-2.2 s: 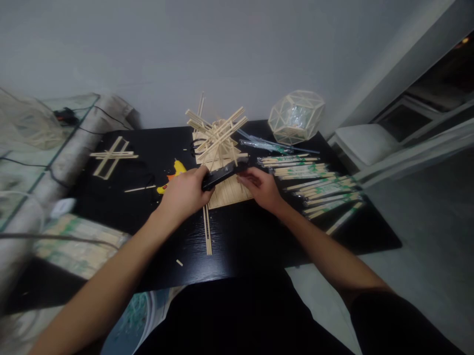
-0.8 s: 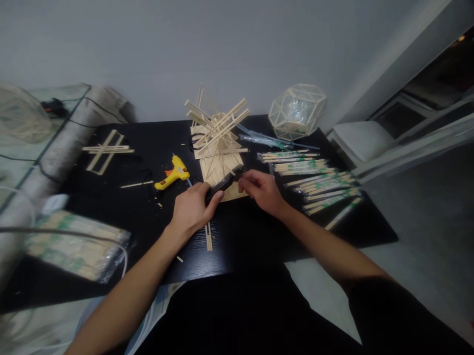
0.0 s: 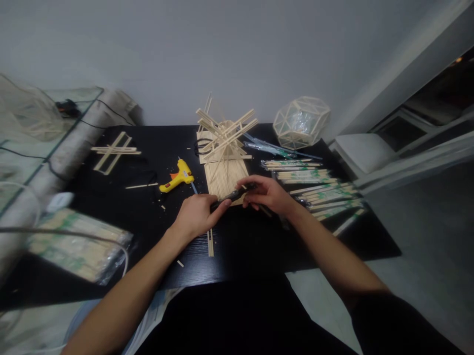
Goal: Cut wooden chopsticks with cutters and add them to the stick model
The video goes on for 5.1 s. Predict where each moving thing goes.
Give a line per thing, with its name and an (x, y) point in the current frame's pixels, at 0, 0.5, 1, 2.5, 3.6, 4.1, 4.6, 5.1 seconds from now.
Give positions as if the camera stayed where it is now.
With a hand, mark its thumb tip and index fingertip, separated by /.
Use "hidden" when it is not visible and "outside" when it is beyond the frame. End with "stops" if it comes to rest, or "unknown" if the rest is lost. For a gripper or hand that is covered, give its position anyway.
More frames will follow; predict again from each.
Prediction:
black cutters: (228, 198) (210, 187) (171, 214) (172, 216) (166, 222) stops
wooden chopstick: hidden (265, 204) (298, 231) (314, 222) stops
short chopstick piece: hidden (249, 172) (261, 178) (259, 202) stops
wooden chopstick: hidden hidden hidden hidden hidden (254, 215) (229, 218) (215, 197)
wooden chopstick: hidden hidden hidden hidden hidden (252, 218) (229, 220) (215, 200)
clear plastic chopstick wrapper: hidden hidden hidden hidden (254, 214) (252, 220) (237, 220) (275, 211)
left hand: (230, 201)/(215, 215) (208, 193)/(193, 211) (173, 223)/(162, 213) (178, 219)/(164, 201) (245, 233)/(251, 216) (238, 225)/(245, 219) (221, 214)/(221, 220) (175, 186)/(180, 196)
right hand: (245, 199)/(239, 184) (256, 192)/(247, 178) (262, 190)/(258, 184) (308, 195)/(302, 198) (255, 210)/(253, 211) (250, 210)/(246, 212) (236, 219)/(235, 232) (264, 207)/(263, 218)

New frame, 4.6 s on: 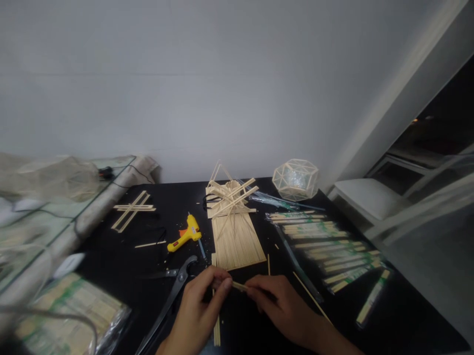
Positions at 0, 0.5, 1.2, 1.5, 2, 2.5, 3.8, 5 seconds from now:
wooden chopstick: (238, 286) (224, 259) (256, 286) (259, 292) (260, 293) (262, 293) (267, 297) (267, 299)
wooden chopstick: (238, 288) (224, 262) (255, 290) (258, 296) (260, 299) (262, 299) (266, 302) (267, 304)
clear plastic chopstick wrapper: (248, 290) (287, 276) (297, 277) (302, 277) stops
left hand: (230, 281)/(231, 288) (187, 248)/(190, 258) (230, 253)/(224, 269) (234, 259)/(229, 275) (236, 261)/(230, 275) (235, 262)/(230, 274) (238, 266)/(231, 280) (239, 266)/(230, 281)
right hand: (247, 288)/(246, 305) (275, 270)/(276, 285) (266, 217)/(264, 192) (262, 204)/(253, 184) (265, 213)/(261, 204) (253, 234)/(248, 228) (252, 229)/(241, 209) (250, 226)/(237, 203)

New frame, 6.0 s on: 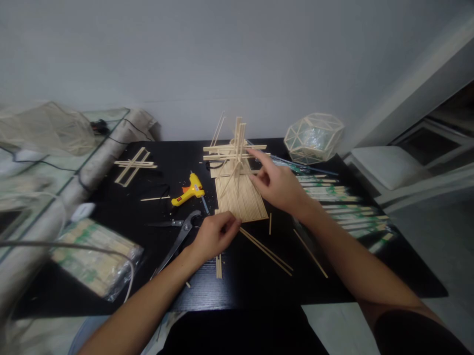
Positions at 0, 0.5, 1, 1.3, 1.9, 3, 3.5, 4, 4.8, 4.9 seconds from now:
right hand: (254, 177)/(248, 151) (253, 195)/(258, 191) (254, 193)/(255, 185) (253, 191)/(249, 174) (254, 185)/(254, 156) (253, 185)/(251, 173) (255, 182)/(252, 168) (258, 173)/(257, 163) (256, 175)/(256, 159) (257, 174)/(261, 150)

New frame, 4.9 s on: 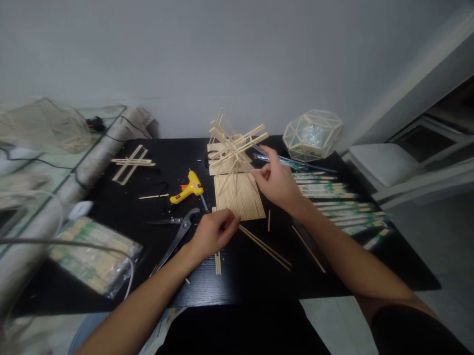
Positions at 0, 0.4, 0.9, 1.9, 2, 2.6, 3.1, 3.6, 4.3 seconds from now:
wooden chopstick: (264, 245) (264, 245) (264, 245) (261, 240) (261, 238) (261, 236) (260, 235) (245, 226) (240, 231)
wooden chopstick: (263, 248) (263, 249) (263, 249) (261, 243) (260, 241) (260, 240) (259, 240) (248, 233) (240, 234)
clear plastic chopstick wrapper: (303, 235) (303, 235) (303, 235) (303, 235) (303, 235) (286, 214) (277, 210) (305, 226) (305, 226)
left hand: (239, 218)/(228, 230) (239, 218)/(229, 230) (238, 218)/(229, 230) (237, 216)/(231, 226) (237, 215)/(231, 224) (235, 213)/(229, 221) (234, 213)/(229, 223) (215, 198)/(217, 202) (166, 256)/(170, 217)
right hand: (256, 171)/(260, 147) (261, 167)/(265, 136) (255, 187)/(257, 188) (262, 203)/(262, 203) (272, 211)/(273, 214) (299, 232)/(300, 236) (277, 220)/(279, 224) (243, 230)/(245, 233) (244, 234)/(246, 236)

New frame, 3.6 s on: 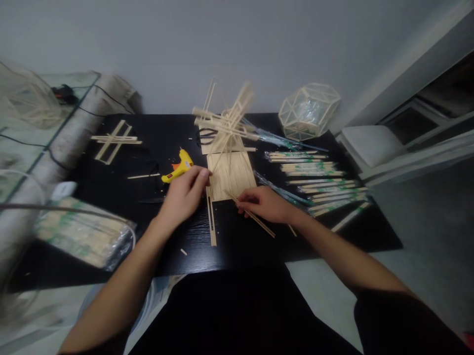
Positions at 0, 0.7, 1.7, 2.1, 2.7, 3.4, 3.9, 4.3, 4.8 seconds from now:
black cutters: (171, 212) (170, 211) (214, 168) (220, 180) (222, 182) (224, 184) (224, 184) stops
wooden chopstick: (238, 202) (234, 208) (250, 168) (246, 173) (245, 174) (245, 176) (244, 179) (245, 180) (247, 183)
wooden chopstick: (241, 208) (234, 211) (253, 216) stops
left hand: (208, 175)/(210, 180) (161, 233)/(162, 196) (214, 181)/(208, 180) (215, 190)/(214, 187) (219, 193)/(215, 190) (214, 197)/(211, 197) (215, 195)/(215, 194) (215, 197)/(217, 195) (213, 199)/(213, 198)
right hand: (236, 206)/(238, 209) (237, 210)/(239, 212) (248, 171)/(245, 170) (246, 178)/(236, 172) (235, 177)/(238, 180) (235, 179)/(239, 184) (234, 181)/(237, 190) (236, 184)/(240, 193) (238, 185)/(236, 193)

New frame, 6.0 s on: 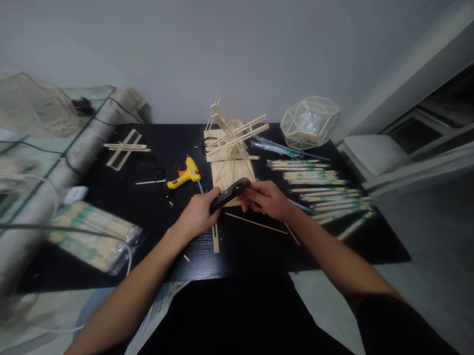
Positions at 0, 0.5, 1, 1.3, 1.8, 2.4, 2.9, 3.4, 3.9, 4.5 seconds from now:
black cutters: (229, 194) (227, 193) (231, 200) (232, 200) (231, 193) (222, 187) (205, 174) (203, 178) (227, 169) (257, 174)
short chopstick piece: (263, 207) (263, 207) (263, 207) (263, 207) (263, 207) (263, 207) (263, 207) (263, 207) (263, 207) (243, 204)
wooden chopstick: (250, 188) (249, 184) (250, 198) (257, 207) (310, 141) (280, 178) (258, 194) (245, 206) (239, 197) hidden
left hand: (219, 207)/(218, 207) (229, 205)/(224, 211) (220, 210)/(220, 208) (219, 211)/(219, 208) (218, 207)/(218, 205) (225, 197)/(223, 203) (223, 189)/(221, 195) (218, 190)/(213, 197) (223, 186)/(215, 191) (238, 188)/(242, 181)
right hand: (242, 191)/(238, 202) (245, 187)/(240, 197) (251, 195)/(246, 192) (247, 202)/(242, 195) (294, 144)/(295, 140) (284, 153)/(272, 165) (267, 200)/(265, 196) (285, 216)/(279, 211) (252, 193)/(249, 194) (240, 198)/(239, 195)

